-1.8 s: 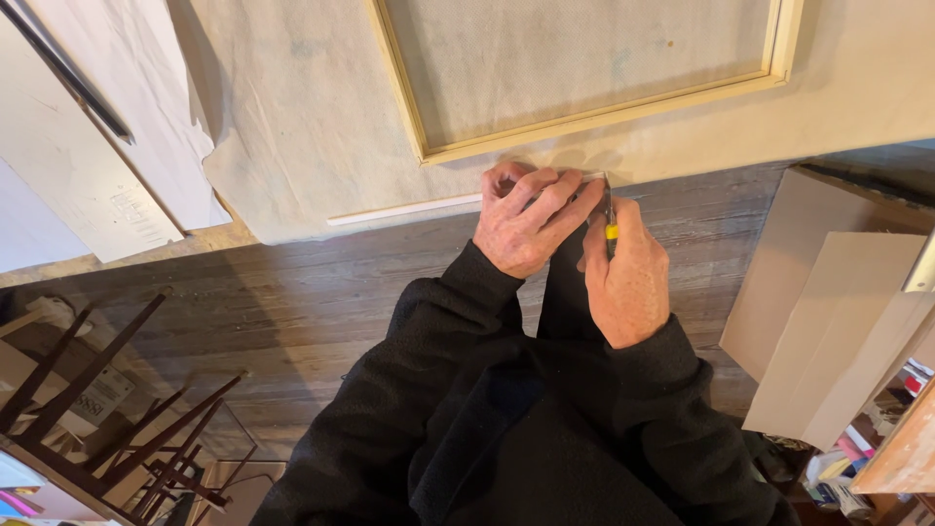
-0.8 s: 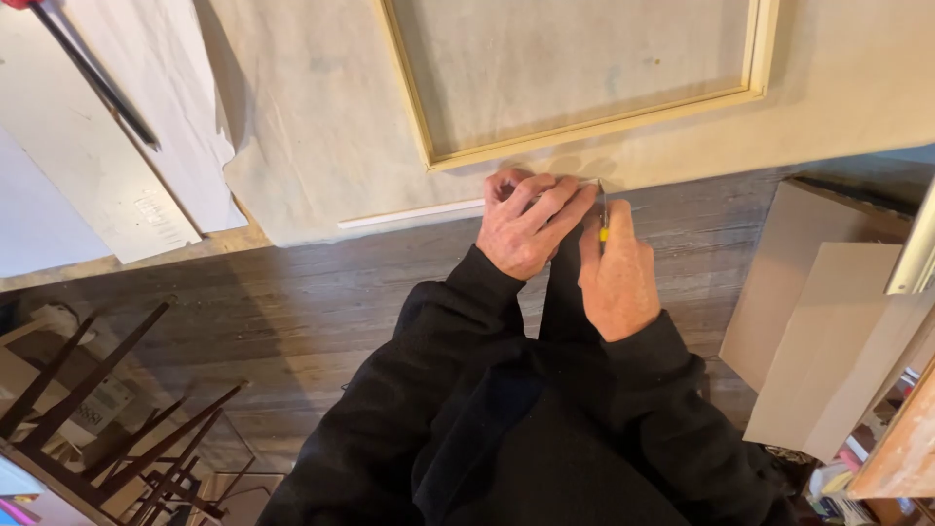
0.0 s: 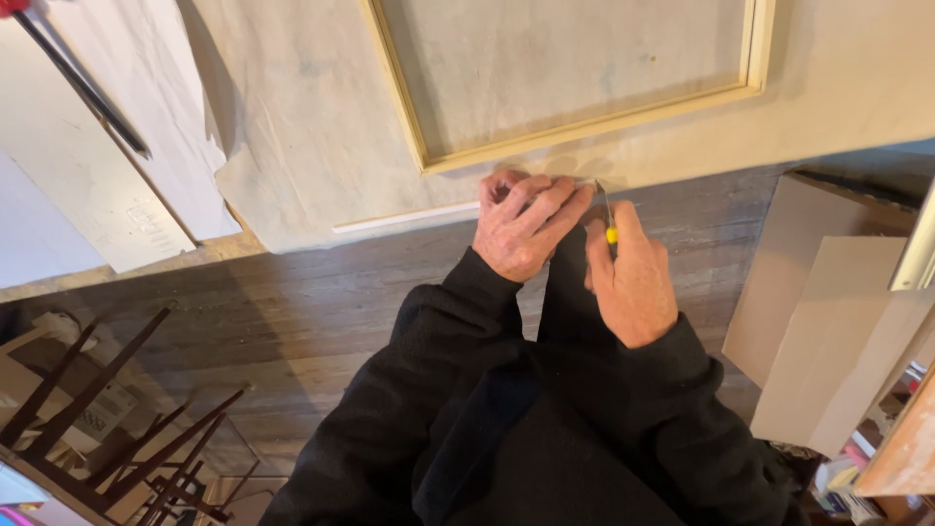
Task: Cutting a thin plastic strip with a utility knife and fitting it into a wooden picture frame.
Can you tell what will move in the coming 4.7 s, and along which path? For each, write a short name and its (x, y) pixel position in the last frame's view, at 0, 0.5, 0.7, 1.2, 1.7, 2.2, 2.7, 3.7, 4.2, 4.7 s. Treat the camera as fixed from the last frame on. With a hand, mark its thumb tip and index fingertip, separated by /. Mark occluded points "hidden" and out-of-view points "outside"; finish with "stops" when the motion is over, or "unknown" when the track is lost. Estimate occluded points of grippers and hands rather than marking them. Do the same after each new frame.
left hand: (561, 215)/(597, 188) (564, 209)/(600, 191) (566, 208)/(600, 193) (562, 208)/(598, 193) (577, 194)/(593, 181) (578, 195)/(588, 189) (574, 208)/(595, 188) (563, 214)/(595, 193) (572, 195)/(590, 186) (572, 198)/(591, 184)

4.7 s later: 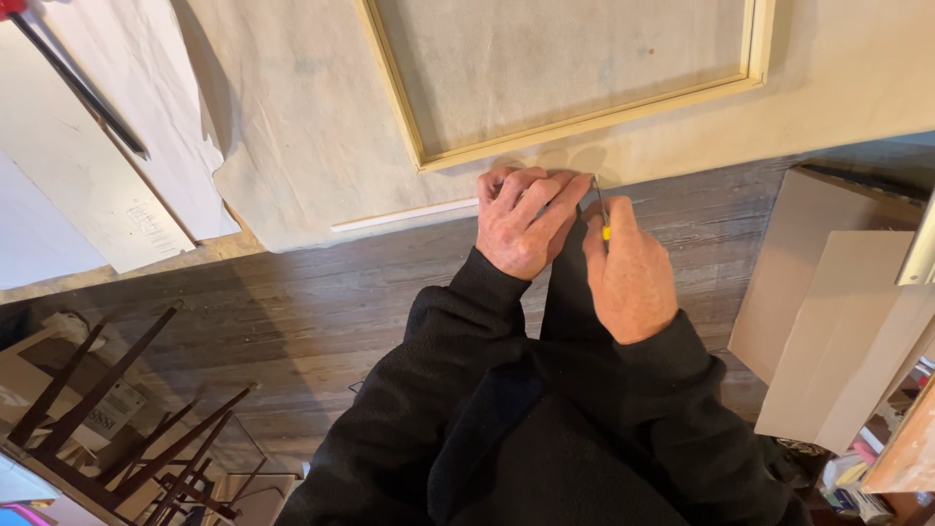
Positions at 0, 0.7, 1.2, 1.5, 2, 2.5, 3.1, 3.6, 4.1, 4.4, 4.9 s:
yellow and black utility knife: (606, 232) (628, 235) (647, 250) (612, 312) (516, 413) (485, 431) (405, 295) (593, 374) (746, 211) (754, 197) (745, 260)
long thin white plastic strip: (465, 203) (464, 204) (440, 250) (391, 329) (333, 424) (339, 426) (341, 455) (452, 328) (552, 173) (553, 167) (552, 186)
left hand: (574, 189)/(594, 173) (571, 187)/(591, 174) (546, 260)/(566, 246) (478, 374)/(508, 353) (363, 512)/(391, 493) outside (361, 513)/(363, 510) (490, 389)/(492, 385) (567, 220)/(577, 191) (570, 210)/(579, 186) (549, 232)/(562, 221)
right hand: (597, 223)/(596, 219) (600, 217)/(611, 207) (587, 247)/(593, 220) (554, 310)/(554, 296) (463, 426)/(459, 398) (454, 459)/(442, 423) (381, 321)/(376, 293) (536, 374)/(542, 356) (689, 186)/(720, 172) (696, 166)/(721, 147) (688, 235)/(709, 224)

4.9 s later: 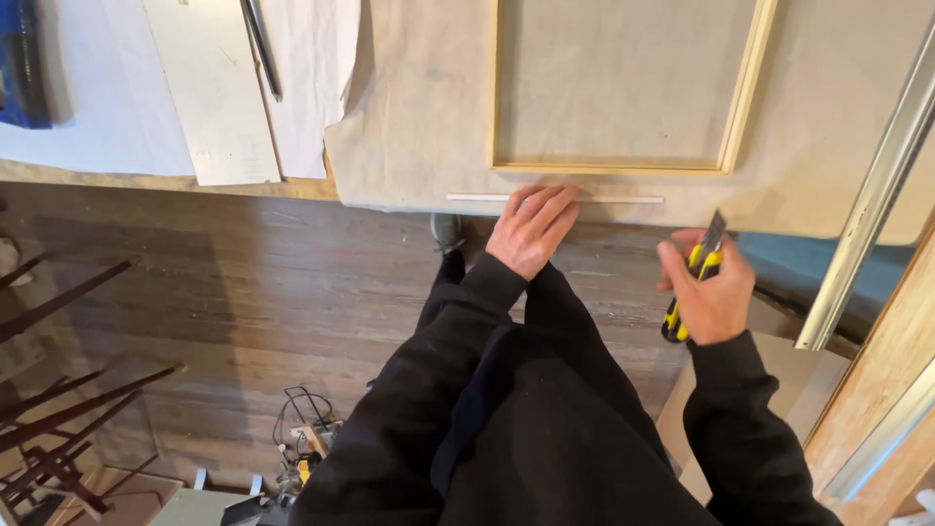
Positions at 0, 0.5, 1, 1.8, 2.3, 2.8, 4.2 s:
yellow and black utility knife: (697, 272) (376, 268) (280, 228) (276, 217) (276, 213) (276, 210) (271, 202)
long thin white plastic strip: (557, 199) (575, 214) stops
left hand: (571, 207)/(581, 203) (320, 263)/(325, 245) (275, 207)/(268, 176) (283, 208)/(268, 168) (281, 208)/(264, 168) (278, 206)/(259, 162) (265, 204)/(241, 167)
right hand: (661, 246)/(676, 242) (373, 256)/(367, 216) (278, 204)/(268, 168) (277, 194)/(270, 165) (277, 193)/(267, 165) stops

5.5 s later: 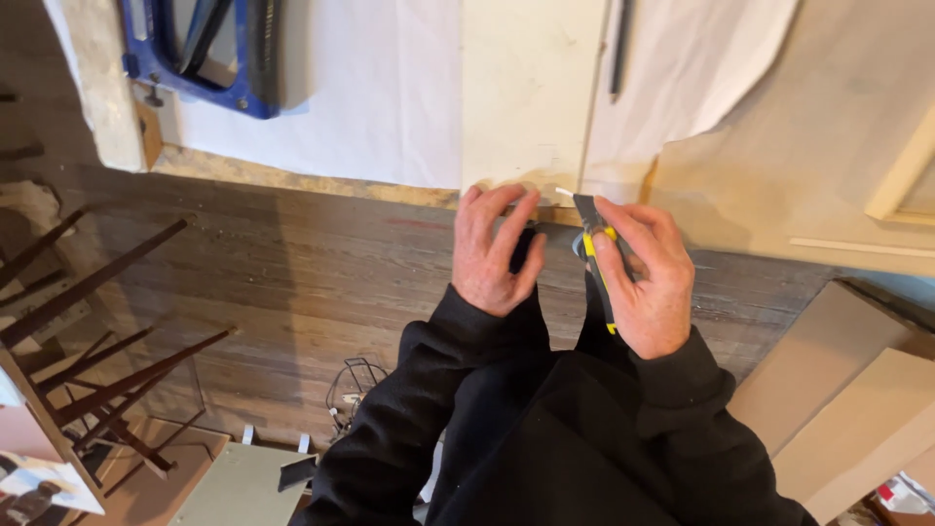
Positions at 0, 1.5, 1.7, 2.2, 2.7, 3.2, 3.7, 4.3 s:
yellow and black utility knife: (599, 260) (841, 311) (841, 312) (840, 311) (838, 302) (873, 306) (782, 324) (589, 246)
tiny white piece of tape: (564, 191) (811, 242) (811, 242) (805, 239) hidden hidden hidden hidden
left hand: (543, 232)/(539, 192) (773, 283)/(812, 249) (770, 281)/(812, 247) (772, 283)/(813, 243) (772, 273)/(816, 241) (761, 265)/(809, 241) (711, 323)/(733, 291) (543, 245)/(553, 198)
right hand: (600, 235)/(599, 198) (844, 283)/(850, 252) (845, 283)/(850, 251) (843, 281)/(848, 252) (840, 279)/(846, 249) (871, 289)/(880, 262) (775, 297)/(796, 256) (563, 235)/(569, 194)

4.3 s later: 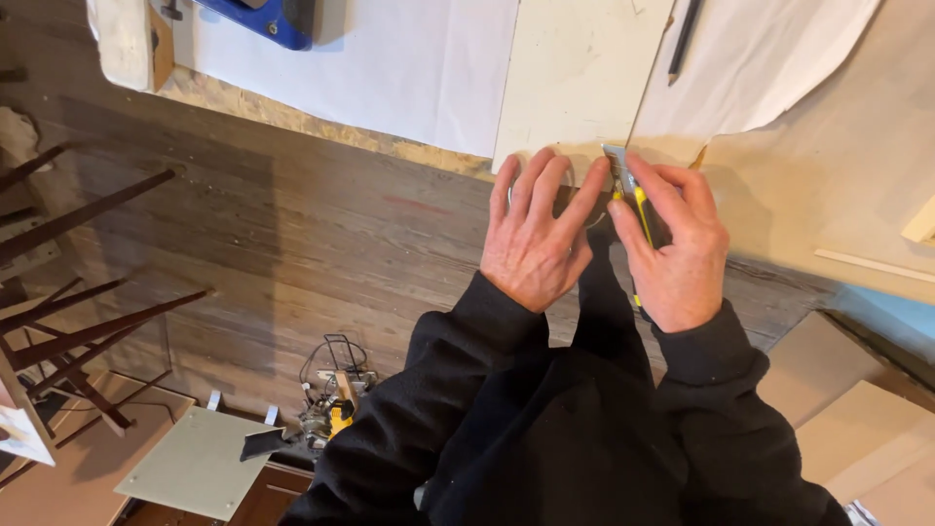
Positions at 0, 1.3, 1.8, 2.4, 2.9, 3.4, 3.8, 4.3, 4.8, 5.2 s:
yellow and black utility knife: (637, 216) (629, 214) (652, 236) outside outside outside stops
tiny white piece of tape: hidden hidden (613, 159) outside outside outside outside outside hidden hidden
left hand: (581, 216)/(604, 160) (579, 209)/(598, 144) (583, 225)/(607, 186) (878, 355)/outside (909, 312)/outside (931, 298)/outside (918, 298)/outside (912, 303)/outside (910, 297)/outside (920, 284)/outside
right hand: (609, 202)/(624, 157) (608, 204)/(618, 158) (633, 222)/(651, 174) outside outside outside stops

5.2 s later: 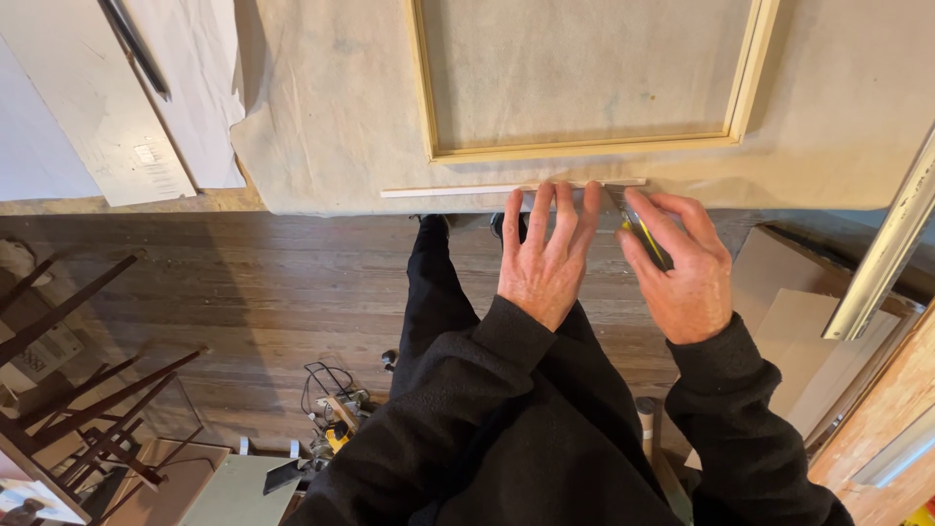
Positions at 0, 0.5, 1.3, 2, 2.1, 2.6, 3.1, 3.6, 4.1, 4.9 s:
yellow and black utility knife: (643, 240) (698, 273) (253, 255) (226, 233) (227, 233) (233, 231) (228, 229) (220, 233) (215, 235) (554, 302)
tiny white piece of tape: hidden hidden hidden hidden hidden hidden hidden hidden (179, 195) (535, 237)
left hand: (565, 225)/(594, 180) (578, 244)/(607, 186) (231, 258)/(189, 224) (238, 244)/(198, 195) (237, 244)/(196, 194) (238, 243)/(193, 193) (232, 242)/(184, 190) (209, 237)/(175, 192) (214, 238)/(175, 201) (494, 311)/(490, 266)
right hand: (619, 230)/(626, 192) (679, 260)/(707, 219) (245, 253)/(223, 209) (226, 234)/(200, 193) (227, 234)/(202, 193) (231, 232)/(211, 191) (226, 234)/(206, 193) (223, 235)/(192, 198) (219, 238)/(185, 199) (539, 290)/(561, 254)

